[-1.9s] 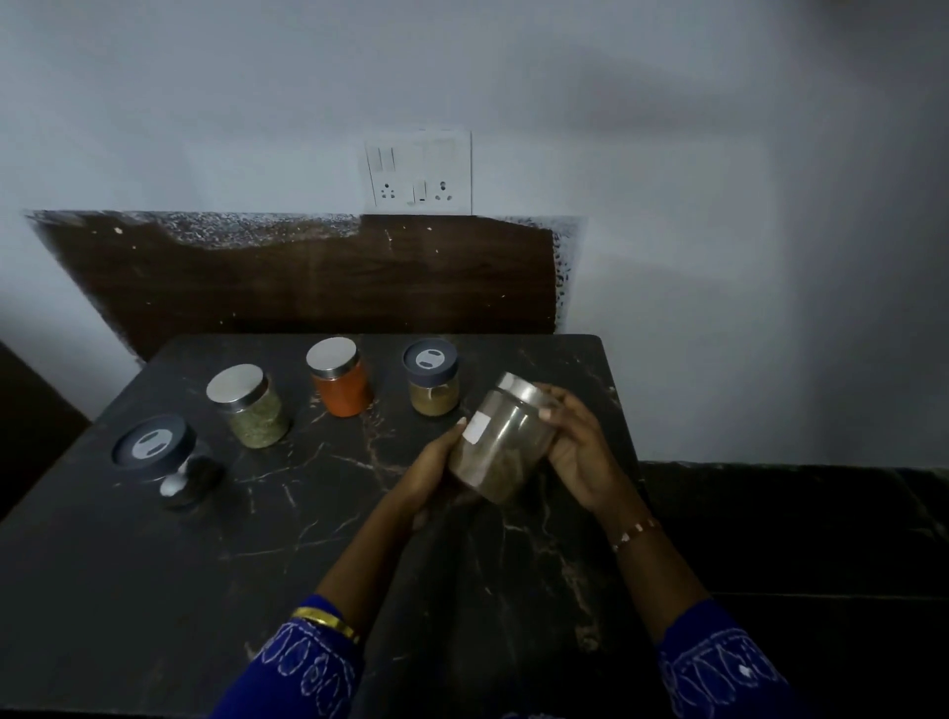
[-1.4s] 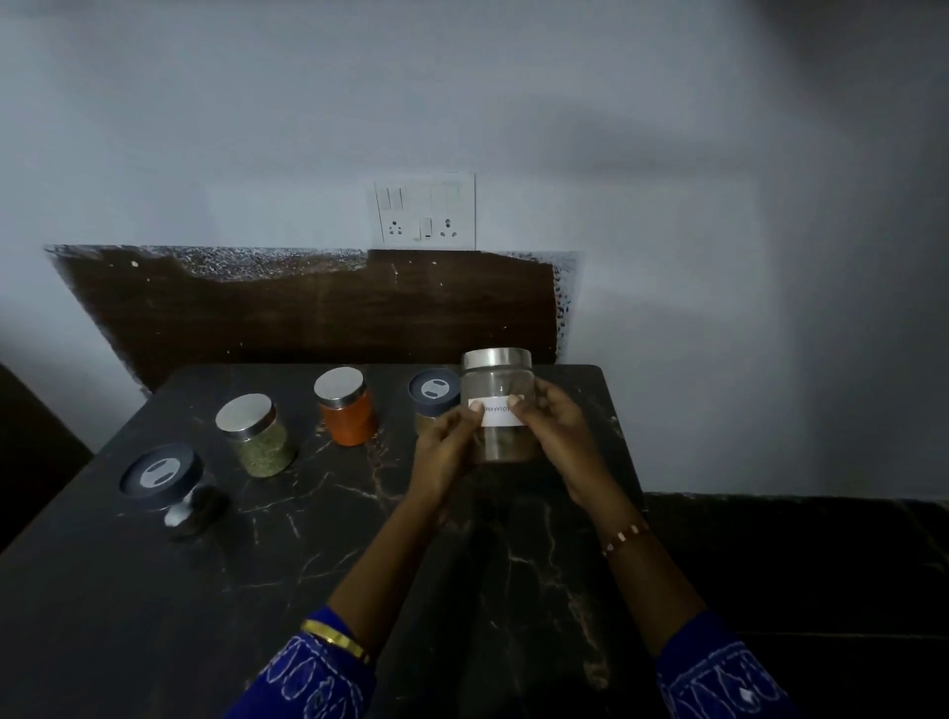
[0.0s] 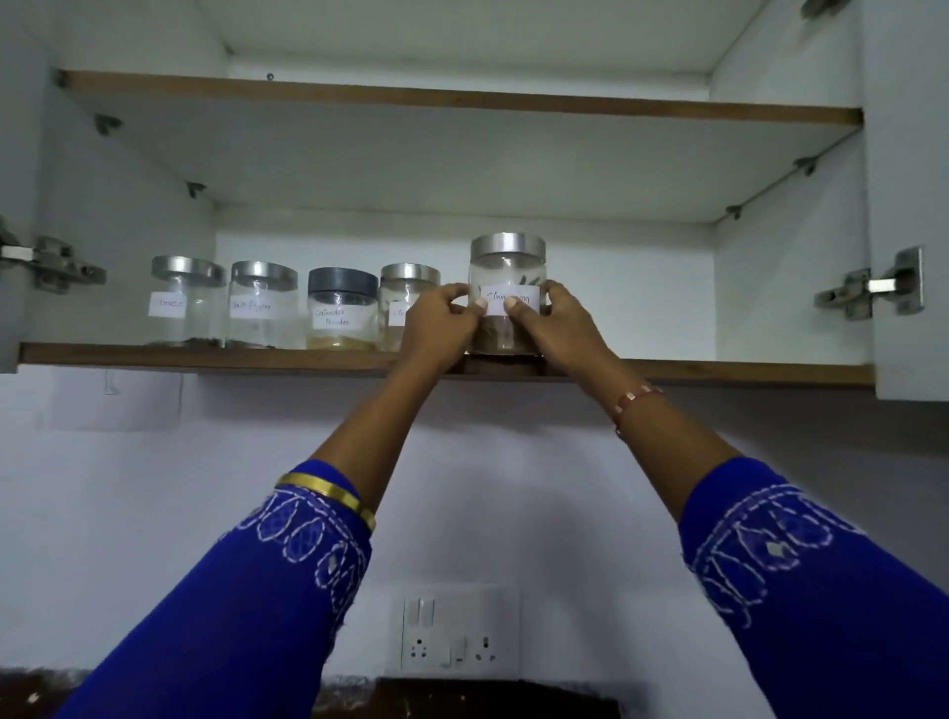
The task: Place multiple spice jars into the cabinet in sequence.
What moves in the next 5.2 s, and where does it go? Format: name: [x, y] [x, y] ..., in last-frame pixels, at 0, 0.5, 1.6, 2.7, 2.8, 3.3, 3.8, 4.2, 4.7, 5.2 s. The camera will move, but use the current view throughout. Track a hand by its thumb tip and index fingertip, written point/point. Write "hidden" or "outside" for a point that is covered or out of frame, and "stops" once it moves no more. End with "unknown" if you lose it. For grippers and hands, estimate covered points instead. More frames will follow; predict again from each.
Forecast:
steel-lidded jar of brown whole spice: [507, 295] [489, 306] hidden hidden hidden hidden hidden hidden hidden [484, 303]
grey-lidded garam masala jar: outside outside outside outside outside outside outside outside outside [584, 352]
left hand: [484, 296]/[473, 280] [473, 339]/[462, 322] outside/[446, 670] outside outside outside outside outside outside [552, 358]/[519, 335]
right hand: [508, 295]/[520, 288] [506, 337]/[519, 328] outside/[523, 676] outside outside outside outside outside outside [586, 349]/[595, 330]

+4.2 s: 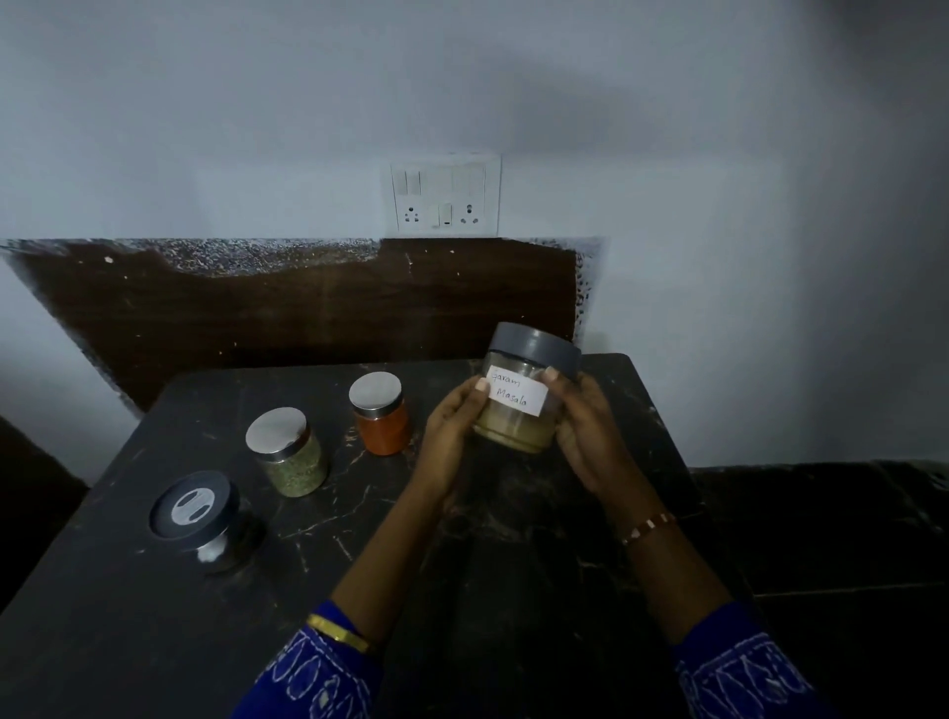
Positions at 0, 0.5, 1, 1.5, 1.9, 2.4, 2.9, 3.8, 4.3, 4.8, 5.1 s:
grey-lidded garam masala jar: [525, 388] [534, 209] outside outside outside outside outside stops
grey-lidded black pepper jar: [206, 522] [206, 522] [206, 522] [206, 522] [206, 522] [206, 522] [206, 522] [206, 522] [199, 520] [213, 517] [212, 475]
left hand: [483, 390]/[496, 377] [493, 225]/[498, 206] outside outside outside outside outside [231, 398]/[227, 365] [152, 490]/[152, 467] [175, 498]/[178, 477] [156, 446]/[189, 438]
right hand: [543, 376]/[545, 362] [530, 207]/[553, 177] outside outside outside outside outside [310, 401]/[316, 353] [203, 512]/[204, 467] [210, 541]/[226, 514] [210, 469]/[220, 455]

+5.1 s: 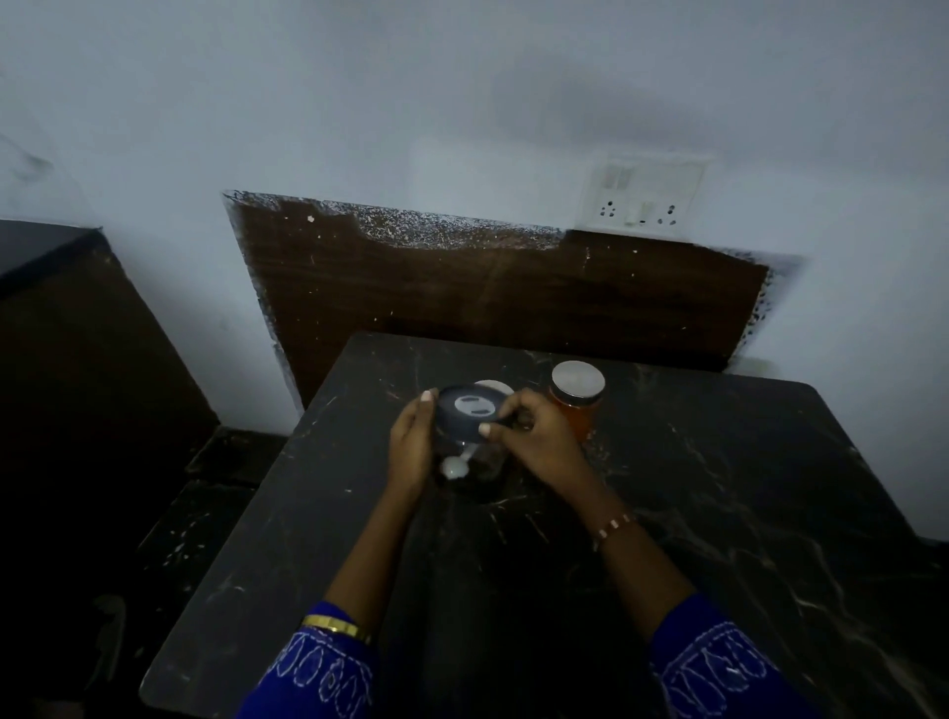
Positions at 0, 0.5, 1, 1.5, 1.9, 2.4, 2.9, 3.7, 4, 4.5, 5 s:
grey-lidded black pepper jar: [472, 433] [543, 403] [641, 381] [839, 281] outside outside outside outside stops
steel-lidded jar of green fennel seeds: [495, 390] [495, 390] [495, 390] [495, 390] [495, 390] [495, 390] [495, 390] [495, 390] [495, 390] [495, 390] [489, 418]
left hand: [430, 397]/[448, 394] [521, 385]/[519, 383] [605, 376]/[610, 380] [758, 291]/[754, 266] outside outside outside outside outside [638, 214]/[637, 179] [471, 382]/[468, 363]
right hand: [482, 427]/[496, 415] [546, 372]/[564, 350] [677, 363]/[644, 364] [865, 265]/[817, 265] outside outside outside outside outside [700, 242]/[722, 199] [499, 424]/[507, 377]

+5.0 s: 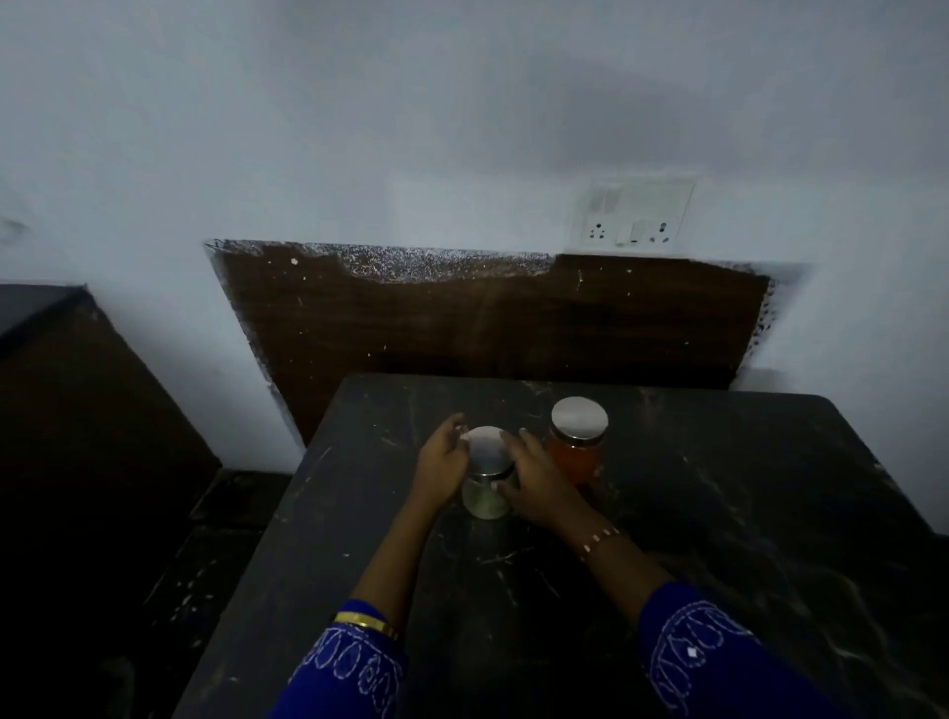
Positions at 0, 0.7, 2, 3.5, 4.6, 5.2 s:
steel-lidded jar of green fennel seeds: [486, 471] [522, 506] outside outside outside outside
left hand: [463, 437]/[460, 414] [469, 489]/[479, 476] outside outside outside [608, 361]/[594, 330]
right hand: [496, 480]/[502, 426] [508, 502]/[532, 453] outside outside outside [654, 384]/[655, 341]

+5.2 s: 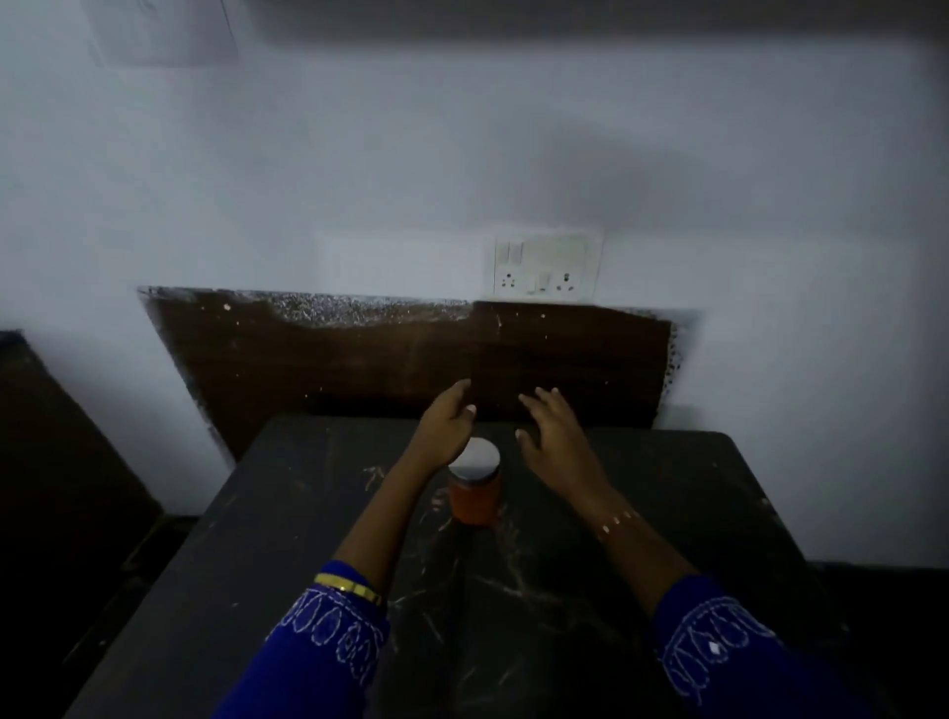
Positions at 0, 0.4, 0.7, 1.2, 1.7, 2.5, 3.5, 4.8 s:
steel-lidded jar of red chilli powder: [474, 482] [465, 476] [466, 476] [482, 505] [563, 468] [720, 293] outside outside
left hand: [472, 406]/[467, 376] [448, 469]/[439, 444] [451, 467]/[462, 455] [458, 481]/[473, 489] [543, 476]/[535, 451] [681, 294]/[674, 260] outside outside
right hand: [519, 427]/[524, 386] [472, 490]/[499, 432] [448, 486]/[492, 444] [503, 484]/[518, 473] [602, 441]/[605, 440] [724, 306]/[759, 247] outside outside

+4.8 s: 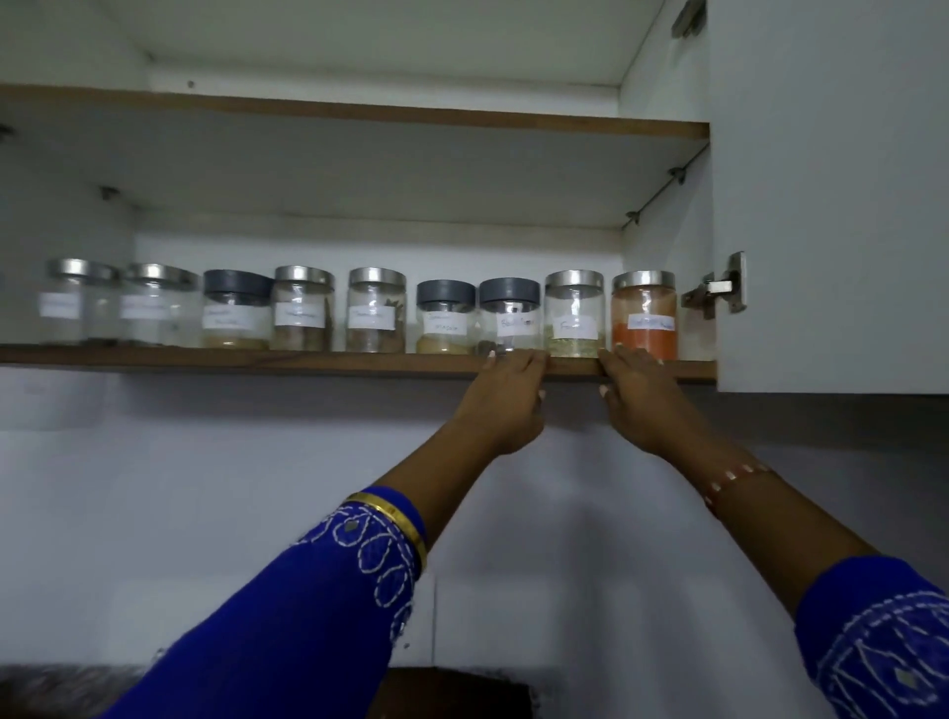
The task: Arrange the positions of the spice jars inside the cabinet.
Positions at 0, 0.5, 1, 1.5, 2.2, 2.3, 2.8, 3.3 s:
steel-lidded cloves jar: [80, 302] [80, 302] [80, 302] [77, 303] [109, 309] stops
steel-lidded black pepper jar: [157, 305] [157, 305] [157, 305] [155, 307] [188, 312] [191, 312] [170, 317] [178, 314]
left hand: [539, 390]/[546, 345] [179, 389]/[194, 342] [24, 343]/[54, 342] [47, 337]/[67, 355] [88, 352]/[94, 366] [88, 351]/[98, 363] [88, 346]/[91, 347] [151, 333]/[140, 362]
right hand: [601, 388]/[600, 348] [317, 411]/[324, 348] [97, 371]/[134, 333] [94, 326]/[140, 345] [171, 354]/[204, 348] [195, 344]/[225, 347] [138, 350]/[163, 353] [214, 322]/[243, 338]

